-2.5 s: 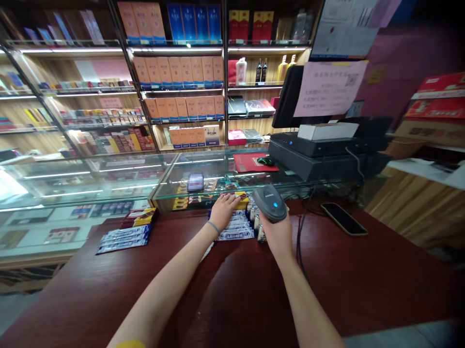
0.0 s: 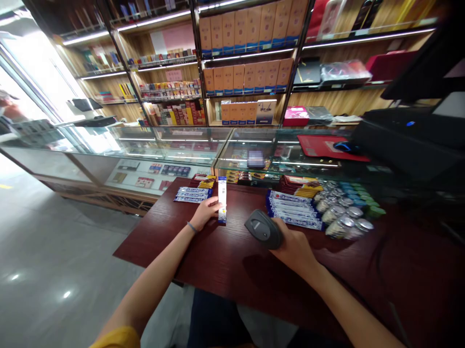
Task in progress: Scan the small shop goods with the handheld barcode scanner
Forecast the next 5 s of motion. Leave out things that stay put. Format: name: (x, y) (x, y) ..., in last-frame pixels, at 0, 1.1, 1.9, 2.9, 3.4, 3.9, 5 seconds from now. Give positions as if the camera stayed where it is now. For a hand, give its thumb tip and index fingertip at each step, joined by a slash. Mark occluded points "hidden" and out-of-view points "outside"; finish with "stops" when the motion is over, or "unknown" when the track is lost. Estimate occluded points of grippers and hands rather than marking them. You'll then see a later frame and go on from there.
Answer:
handheld barcode scanner: (263, 229) (365, 200) (344, 203) (257, 232) (257, 232) (257, 231) (361, 200)
blue and white stick packet: (222, 201) (302, 200) (290, 197) (290, 197) (290, 197) (290, 197) hidden
blue and white stick packet: hidden hidden hidden (196, 198) (214, 202) (217, 202) (295, 198)
left hand: (226, 205)/(225, 203) (286, 202)/(293, 199) (254, 196)/(259, 192) (192, 201)/(197, 197) (215, 205)/(214, 203) (218, 207)/(216, 206) (283, 208)/(293, 207)
right hand: (270, 239)/(267, 224) (343, 205)/(356, 199) (325, 210)/(339, 200) (262, 241)/(259, 227) unknown

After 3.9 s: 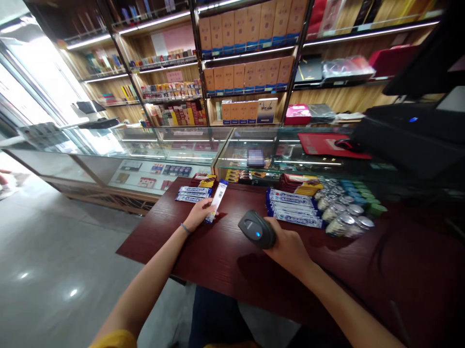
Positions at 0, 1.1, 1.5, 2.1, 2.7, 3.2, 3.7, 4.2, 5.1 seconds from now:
handheld barcode scanner: (256, 229) (360, 197) (358, 197) (326, 191) (284, 193) (271, 199) (258, 208) (272, 195) (444, 160)
blue and white stick packet: (217, 201) (295, 196) (294, 196) (290, 194) (290, 194) (290, 194) (290, 194) hidden hidden
yellow and brown snack packet: (206, 184) (206, 184) (206, 184) (206, 184) (209, 182) (225, 182) (222, 185) (226, 183) (316, 177)
left hand: (218, 206)/(216, 205) (283, 206)/(293, 205) (287, 208)/(296, 204) (233, 187)/(239, 180) (207, 185)/(212, 179) (222, 183)/(221, 183) (220, 189)/(217, 184) (228, 188)/(224, 183) (307, 185)/(321, 181)
right hand: (263, 239)/(261, 223) (339, 202)/(355, 197) (336, 203)/(352, 197) (313, 200)/(321, 193) (286, 198)/(285, 192) (270, 210)/(269, 196) (261, 219)/(259, 206) (275, 209)/(273, 195) (417, 178)/(436, 183)

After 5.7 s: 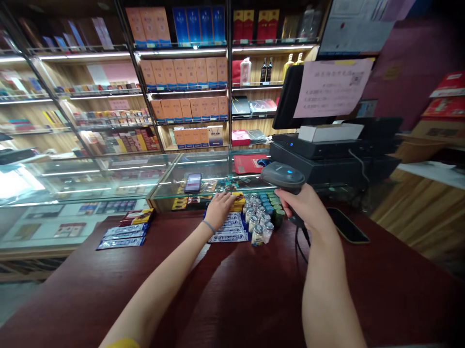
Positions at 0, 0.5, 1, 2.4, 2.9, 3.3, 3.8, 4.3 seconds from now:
handheld barcode scanner: (283, 177) (234, 202) (196, 221) (194, 230) (197, 218) (220, 199) (262, 180) (284, 176)
yellow and brown snack packet: (233, 198) (229, 201) (225, 205) (225, 205) (225, 205) hidden hidden hidden
yellow and brown snack packet: (141, 219) (141, 219) (142, 217) (157, 218) (160, 216) (170, 217) (222, 196) (237, 198)
left hand: (231, 204)/(236, 197) (172, 211)/(176, 202) (141, 224)/(143, 211) (157, 222)/(156, 220) (161, 222)/(159, 217) (167, 219)/(168, 216) (213, 205)/(220, 199) (232, 205)/(239, 200)

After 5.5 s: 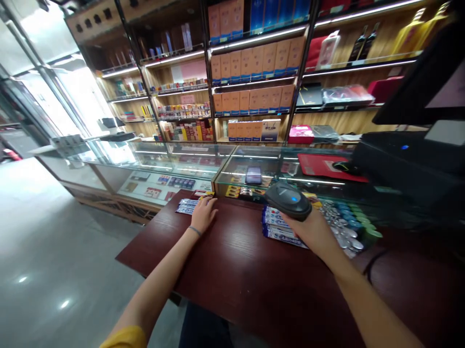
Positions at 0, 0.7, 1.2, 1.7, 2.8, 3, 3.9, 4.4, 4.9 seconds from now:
handheld barcode scanner: (288, 200) (253, 222) (254, 220) (258, 216) (281, 209) (289, 204) (387, 189) (374, 189) (323, 201)
blue and white stick packet: (186, 211) (197, 216) (214, 217) (219, 210) (242, 200) (244, 199) (292, 215) (295, 216) (281, 212)
left hand: (216, 210)/(217, 199) (198, 218)/(202, 214) (215, 218)/(217, 218) (215, 203)/(218, 205) (246, 201)/(246, 199) (251, 197)/(248, 196) (287, 219)/(299, 219) (285, 220)/(294, 217) (216, 209)/(222, 204)
right hand: (278, 214)/(279, 208) (252, 234)/(252, 219) (253, 231)/(253, 220) (255, 228)/(255, 215) (283, 224)/(282, 207) (291, 218)/(290, 197) (368, 205)/(374, 201) (357, 202)/(361, 202) unknown

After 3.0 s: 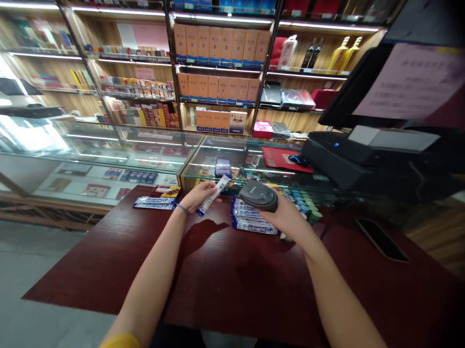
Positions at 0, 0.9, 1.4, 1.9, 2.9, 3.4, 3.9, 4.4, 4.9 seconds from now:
handheld barcode scanner: (258, 196) (336, 180) (327, 180) (287, 193) (232, 210) (231, 210) (225, 217) (234, 207) (279, 185)
blue and white stick packet: (214, 194) (259, 206) (263, 207) (250, 205) (250, 205) (250, 205) (250, 205) hidden hidden
blue and white stick packet: (154, 206) (154, 206) (154, 206) (154, 206) (161, 206) (192, 203) (194, 205) (192, 198) (231, 203)
left hand: (221, 191)/(218, 190) (254, 210)/(264, 209) (253, 212)/(261, 207) (183, 206)/(189, 200) (159, 205)/(166, 202) (192, 206)/(193, 203) (194, 208)/(195, 206) (190, 204)/(192, 198) (223, 208)/(227, 202)
right hand: (259, 211)/(259, 190) (322, 195)/(326, 191) (315, 193)/(317, 192) unknown

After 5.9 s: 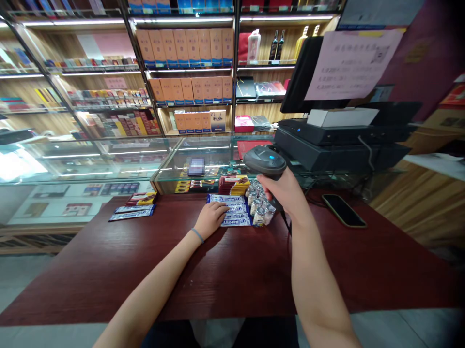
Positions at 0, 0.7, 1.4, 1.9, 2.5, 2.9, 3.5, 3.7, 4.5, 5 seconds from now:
handheld barcode scanner: (264, 162) (224, 188) (191, 209) (193, 210) (188, 216) (186, 219) (199, 199) (210, 188) (266, 166) (270, 164)
blue and white stick packet: (131, 216) (131, 216) (139, 214) (145, 216) (159, 212) (160, 214) (165, 207) (178, 195) (228, 199) (228, 199)
left hand: (225, 214)/(230, 209) (195, 203)/(200, 198) (134, 218)/(139, 211) (138, 215)/(142, 216) (155, 211)/(158, 208) (156, 211)/(160, 208) (160, 208)/(166, 202) (172, 204)/(175, 197) (225, 206)/(230, 203) (226, 206)/(232, 203)

